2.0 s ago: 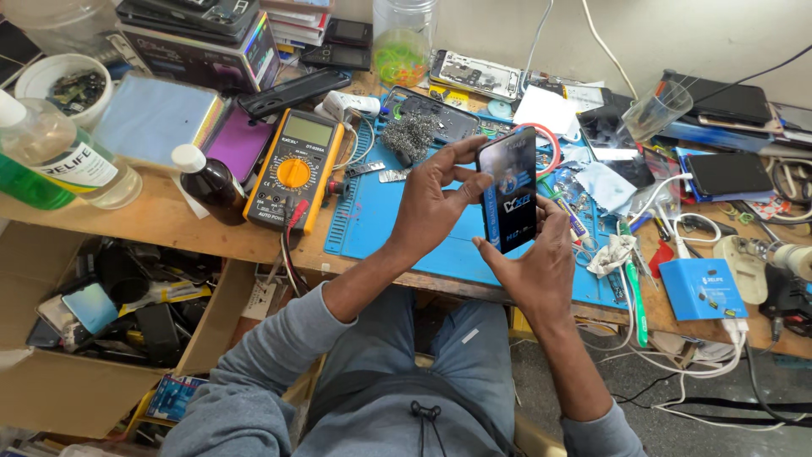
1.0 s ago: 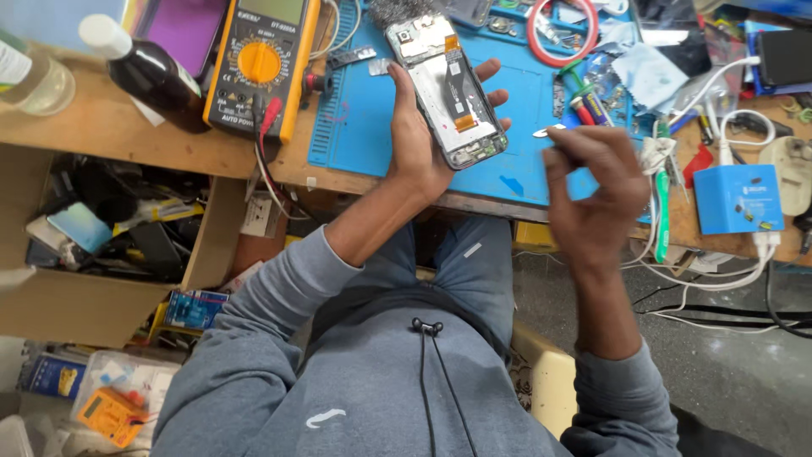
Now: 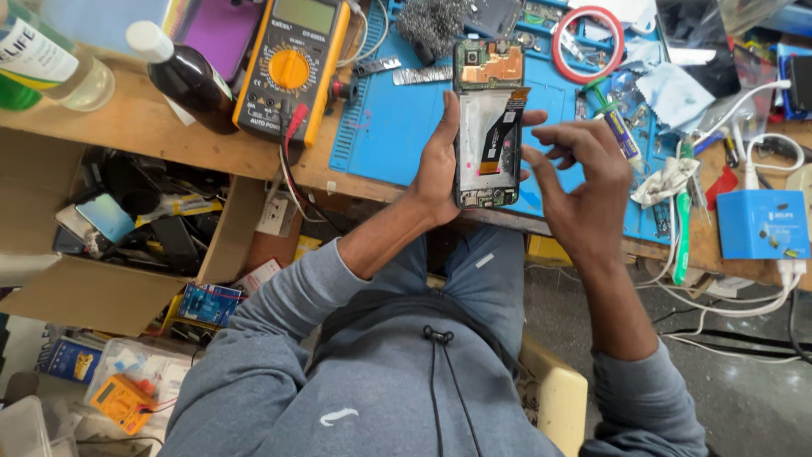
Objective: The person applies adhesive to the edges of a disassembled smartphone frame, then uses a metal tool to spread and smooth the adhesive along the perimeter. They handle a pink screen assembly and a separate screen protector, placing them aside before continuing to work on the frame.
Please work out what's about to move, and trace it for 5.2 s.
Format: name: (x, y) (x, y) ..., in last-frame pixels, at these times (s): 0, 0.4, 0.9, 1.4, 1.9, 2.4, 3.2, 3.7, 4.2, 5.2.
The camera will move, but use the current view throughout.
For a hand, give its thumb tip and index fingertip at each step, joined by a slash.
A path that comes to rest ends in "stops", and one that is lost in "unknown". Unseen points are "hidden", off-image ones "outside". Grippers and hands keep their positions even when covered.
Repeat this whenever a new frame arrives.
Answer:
disassembled smartphone with film-covered screen: (488, 124) (483, 118) (459, 141) (347, 148) (320, 171) (371, 167) (349, 189) (351, 194) (367, 155) (480, 133)
white XR packaging sleeve: hidden hidden hidden hidden hidden hidden hidden hidden (730, 43) (463, 140)
flat blue pack with black screen on top: (797, 84) (797, 84) (797, 84) (797, 84) (797, 84) outside outside outside hidden hidden
left hand: (439, 95)/(520, 102) (438, 94)/(511, 92) (432, 114)/(445, 97) (310, 146)/(308, 111) (308, 154)/(310, 117) (354, 151)/(357, 119) (327, 180)/(331, 144) (326, 188)/(330, 149) (323, 164)/(333, 126) (349, 100)/(356, 58)
right hand: (524, 157)/(539, 134) (517, 168)/(531, 137) (541, 172)/(549, 146) outside outside outside outside outside (650, 86)/(653, 79) (517, 183)/(529, 107)

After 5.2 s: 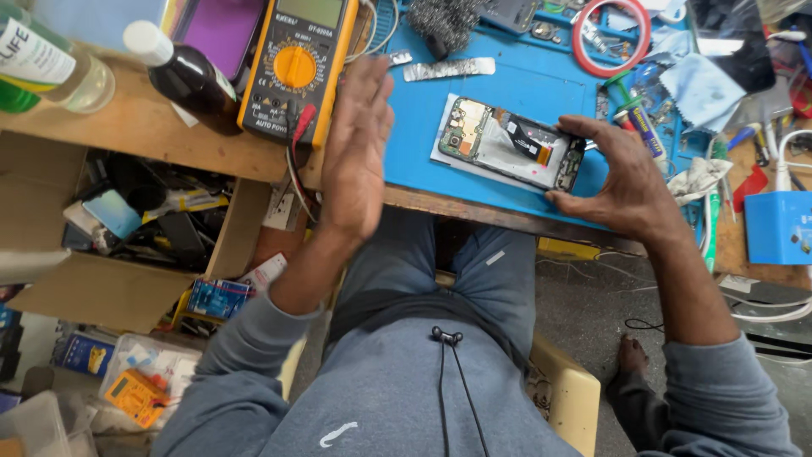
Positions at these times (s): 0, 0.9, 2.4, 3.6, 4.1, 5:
disassembled smartphone with film-covered screen: (510, 143) (510, 142) (494, 161) (535, 86) (586, 64) (557, 114)
white XR packaging sleeve: (488, 159) (488, 159) (488, 159) (488, 159) (505, 69) (529, 57)
left hand: (374, 116)/(379, 66) (458, 183)/(471, 130) (446, 191)/(459, 140) (422, 28)/outside (498, 9)/outside (545, 67)/(552, 35)
right hand: (550, 198)/(566, 117) (543, 188)/(558, 114) (516, 211)/(542, 131) (565, 121)/(560, 97) (598, 112)/(596, 96) (611, 86)/(635, 48)

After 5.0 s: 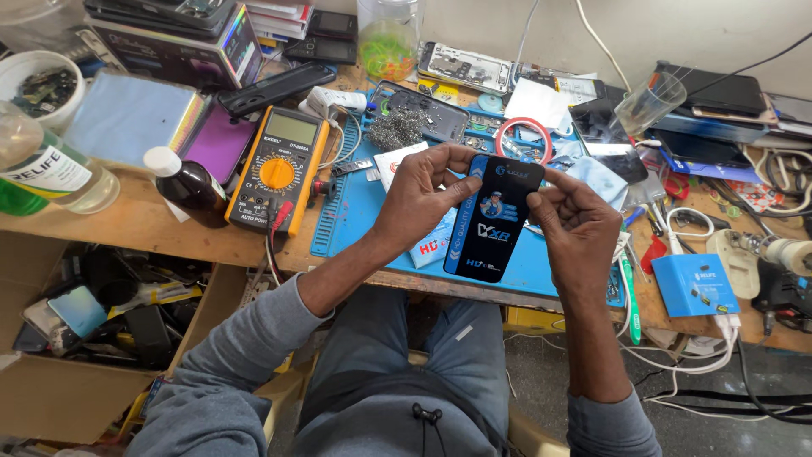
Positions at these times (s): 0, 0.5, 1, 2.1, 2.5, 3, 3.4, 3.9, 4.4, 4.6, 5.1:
disassembled smartphone with film-covered screen: (494, 218) (482, 213) (502, 189) (462, 206) (466, 211) (487, 243) (496, 256) (503, 265) (500, 285) (495, 300) (480, 265)
crumpled white cleaning rag: (622, 246) (622, 246) (622, 246) (516, 265) (494, 253) (515, 199) (532, 201) (525, 215) (521, 228) (512, 251) (534, 252)
left hand: (478, 185)/(480, 163) (465, 173)/(468, 151) (459, 238)/(460, 227) (470, 216)/(461, 185) (478, 226)/(468, 193) (495, 252)/(493, 218) (499, 267)/(502, 226) (503, 282)/(508, 232) (495, 304)/(514, 257) (490, 319)/(513, 277) (512, 185)/(504, 250)
right hand: (529, 198)/(541, 171) (494, 244)/(504, 208) (499, 239)/(512, 198) (537, 273)/(540, 266) (505, 258)/(506, 262) (524, 202)/(527, 203) (538, 199)/(538, 195) (538, 216)/(538, 201) (528, 226)/(534, 219) (518, 251)/(525, 242) (539, 258)/(539, 249)

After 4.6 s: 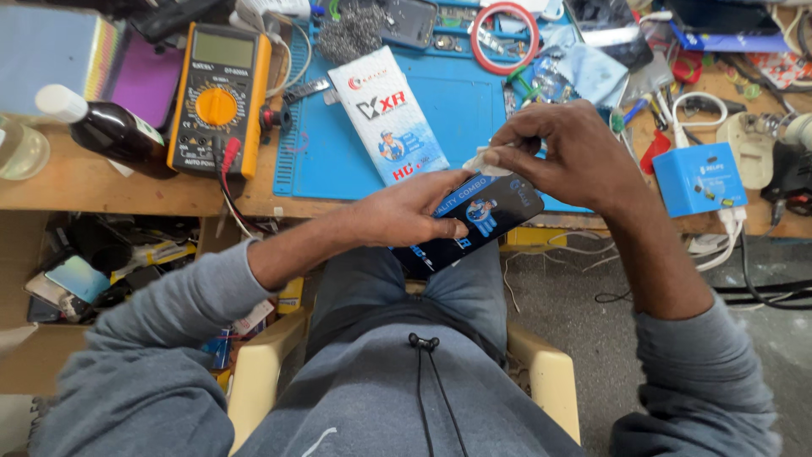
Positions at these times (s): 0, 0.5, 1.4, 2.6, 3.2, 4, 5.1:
disassembled smartphone with film-covered screen: (469, 218) (445, 181) (446, 163) (462, 201) (422, 128) (390, 156) (413, 158)
crumpled white cleaning rag: (486, 163) (514, 162) (487, 149) (502, 119) (586, 144) stops
left hand: (464, 238)/(488, 191) (466, 79)/(475, 163) (463, 159)/(459, 140) (476, 198)/(476, 174) (383, 132)/(412, 102) (409, 189)/(420, 153) (375, 195)/(373, 130)
right hand: (488, 161)/(496, 150) (515, 167)/(516, 158) (487, 138)/(492, 151) (516, 125)/(522, 120) (475, 172)/(505, 124) (448, 194)/(468, 132) (447, 202)/(465, 141)

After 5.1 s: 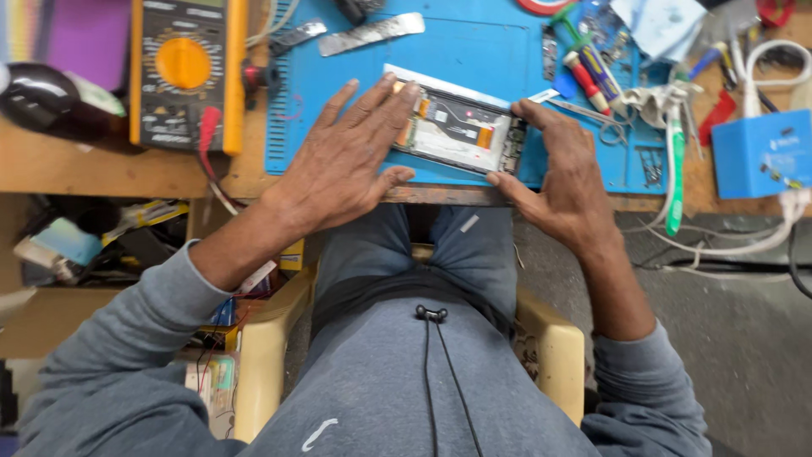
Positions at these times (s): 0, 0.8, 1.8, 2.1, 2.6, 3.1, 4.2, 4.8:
disassembled smartphone with film-covered screen: (457, 127) (447, 135) (443, 145) (449, 145) (436, 131) (438, 125) (428, 131) (432, 130)
metal scalpel: (574, 107) (574, 107) (574, 107) (574, 107) (574, 107) (574, 107) (555, 114) (547, 96)
left hand: (409, 173)/(409, 91) (403, 137)/(408, 60) (405, 135)/(427, 121) (424, 114)/(432, 111) (404, 148)/(409, 137) outside (455, 50)/(470, 22) (461, 32)/(472, 25)
right hand: (493, 180)/(522, 106) (494, 185)/(518, 134) (498, 146)/(505, 114) (496, 179)/(520, 139) (492, 112)/(492, 68) (489, 147)/(496, 113) (568, 123)/(568, 105) (534, 105)/(530, 106)

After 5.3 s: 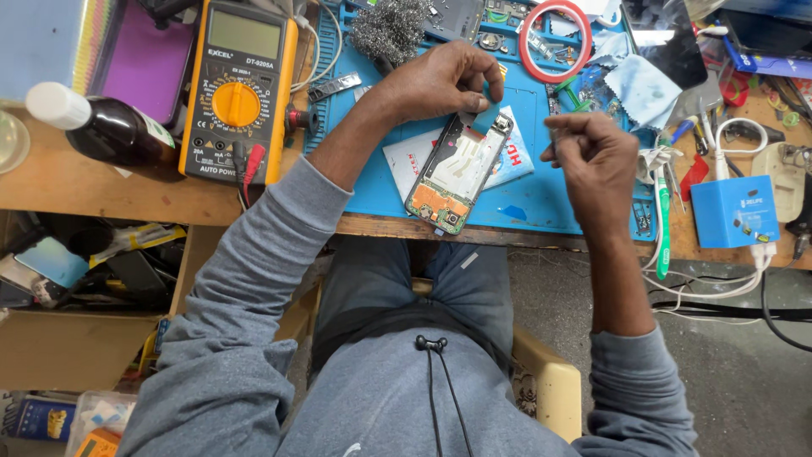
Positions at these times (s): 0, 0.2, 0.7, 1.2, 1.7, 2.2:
metal scalpel: (554, 133) (520, 141) (499, 140) (512, 127) (530, 96) (526, 90)
left hand: (485, 112)/(495, 100) (483, 125)/(494, 111) (483, 123)/(494, 107) (487, 121)/(502, 96) (498, 100)/(502, 67) (498, 99)/(507, 71)
right hand: (557, 132)/(550, 125) (527, 152)/(523, 135) (502, 146)/(506, 134) (513, 136)/(512, 127) (538, 96)/(537, 86) (538, 94)/(538, 79)

